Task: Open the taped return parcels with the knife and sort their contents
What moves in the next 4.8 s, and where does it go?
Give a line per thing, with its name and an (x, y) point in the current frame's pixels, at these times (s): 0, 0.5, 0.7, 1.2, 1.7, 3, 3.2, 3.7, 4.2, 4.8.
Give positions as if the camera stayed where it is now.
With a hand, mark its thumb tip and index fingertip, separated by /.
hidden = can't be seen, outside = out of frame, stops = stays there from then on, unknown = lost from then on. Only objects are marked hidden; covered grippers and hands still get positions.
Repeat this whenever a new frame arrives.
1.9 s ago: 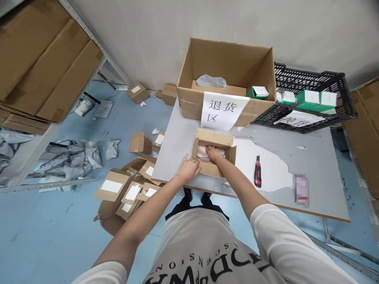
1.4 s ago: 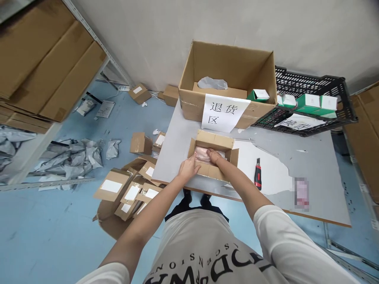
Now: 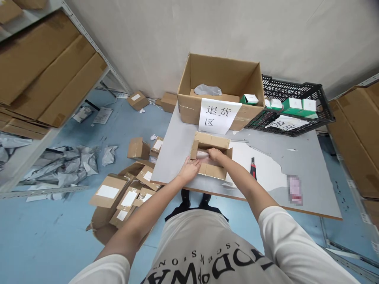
small open cardboard box: (211, 156) (209, 154) (206, 151) (199, 147) stops
pink booklet with tree picture: (204, 155) (209, 155) (211, 151) (228, 131) (235, 168) (229, 171) stops
white foam wrap: (204, 155) (211, 157) (213, 155) (239, 138) (247, 178) (243, 181) (247, 185) (256, 188) (259, 186) (266, 199)
left hand: (199, 169)/(202, 165) (197, 164)/(199, 165) (195, 161)/(197, 162) (187, 156)/(190, 158) (190, 163)/(196, 155) (228, 191)/(225, 177) (228, 184)/(227, 177) (215, 178)/(216, 178) unknown
right hand: (212, 157)/(207, 155) (215, 151)/(210, 149) (218, 148)/(213, 146) (242, 141)/(239, 137) (240, 172)/(240, 171) (239, 175)/(241, 173) (236, 177)/(240, 174) (251, 177)/(250, 174) (256, 180)/(258, 172) (225, 176)/(235, 172)

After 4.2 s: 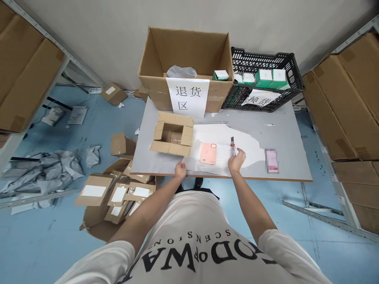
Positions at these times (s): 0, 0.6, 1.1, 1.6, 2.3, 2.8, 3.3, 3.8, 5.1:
pink booklet with tree picture: (208, 153) (208, 151) (209, 148) (187, 158) (194, 159) (199, 154) (192, 152) (196, 160) (221, 155)
white foam wrap: (212, 157) (197, 163) stops
right hand: (233, 157)/(235, 150) (205, 158)/(215, 153) (213, 153)/(213, 149) (200, 170)/(201, 157) (208, 161)/(206, 158) (210, 158)/(209, 155) (193, 170)/(191, 161) (211, 162)/(212, 153) (227, 158)/(227, 156)

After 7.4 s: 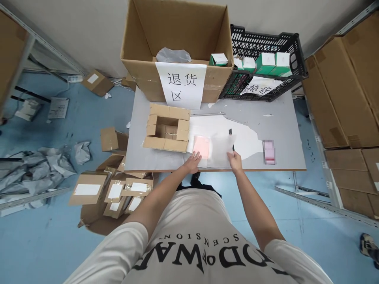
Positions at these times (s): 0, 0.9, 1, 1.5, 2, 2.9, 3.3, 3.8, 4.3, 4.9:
pink booklet with tree picture: (201, 148) (201, 144) (201, 144) (211, 141) (220, 140) (214, 145) (203, 142) (206, 135) (211, 140) (193, 129)
white foam wrap: (213, 151) (198, 147) (198, 147) (208, 143) (221, 156) (215, 165) (202, 161) (205, 145) (211, 150) (193, 146)
left hand: (196, 169)/(201, 157) (197, 171)/(199, 164) (197, 171)/(199, 163) (198, 172)/(202, 160) (219, 139)/(216, 126) (200, 141)/(197, 132) (201, 146)/(201, 140) (202, 138)/(204, 131) (204, 146)/(196, 132) (199, 153)/(202, 144)
right hand: (228, 152)/(226, 153) (207, 151)/(209, 145) (207, 151)/(210, 146) (215, 145)/(216, 141) (224, 151)/(225, 139) (222, 157)/(219, 148) (218, 154)/(224, 139) (223, 145)/(202, 154) (216, 154)/(211, 145) (198, 173)/(196, 145)

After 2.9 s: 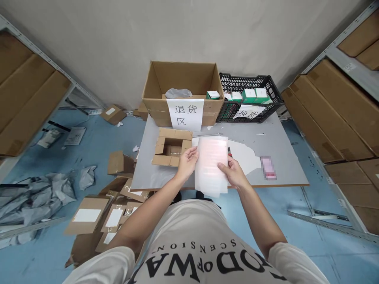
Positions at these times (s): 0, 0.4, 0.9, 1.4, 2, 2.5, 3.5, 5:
pink booklet with tree picture: (213, 156) (204, 155) (205, 149) (210, 153) (195, 144) (203, 151) (195, 145) (255, 102)
white foam wrap: (212, 165) (204, 164) (205, 151) (210, 154) (197, 146) (203, 155) (194, 147) (255, 102)
left hand: (201, 153)/(199, 147) (202, 157)/(202, 154) (202, 150)/(204, 146) (204, 157)/(198, 147) (201, 160)/(203, 155) (200, 166)/(202, 157) (201, 168)/(203, 159) (195, 153)/(195, 150)
right hand: (219, 164)/(217, 158) (217, 164)/(221, 152) (220, 157)/(204, 166) (214, 162)/(210, 157) (200, 180)/(198, 155) (217, 162)/(225, 145) (197, 175)/(197, 159) (260, 113)/(261, 109)

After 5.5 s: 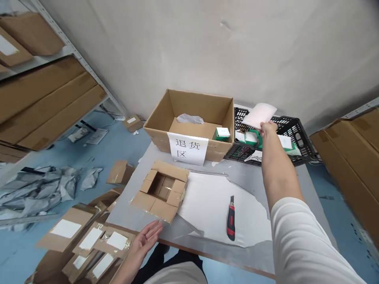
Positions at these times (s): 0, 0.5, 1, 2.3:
pink booklet with tree picture: (259, 116) (242, 128) hidden (248, 122)
white foam wrap: (259, 116) (242, 128) hidden (248, 122)
left hand: (156, 233)/(159, 222) (157, 229)/(158, 218) (157, 232)/(159, 220) (156, 185)/(150, 171)
right hand: (260, 124)/(264, 119) (247, 123)/(248, 126) unknown

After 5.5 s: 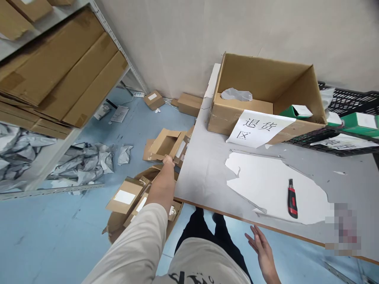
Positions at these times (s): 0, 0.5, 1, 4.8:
right hand: (257, 234)/(255, 224) (254, 227)/(253, 216) (251, 190)/(253, 179) (106, 216)/(108, 201)

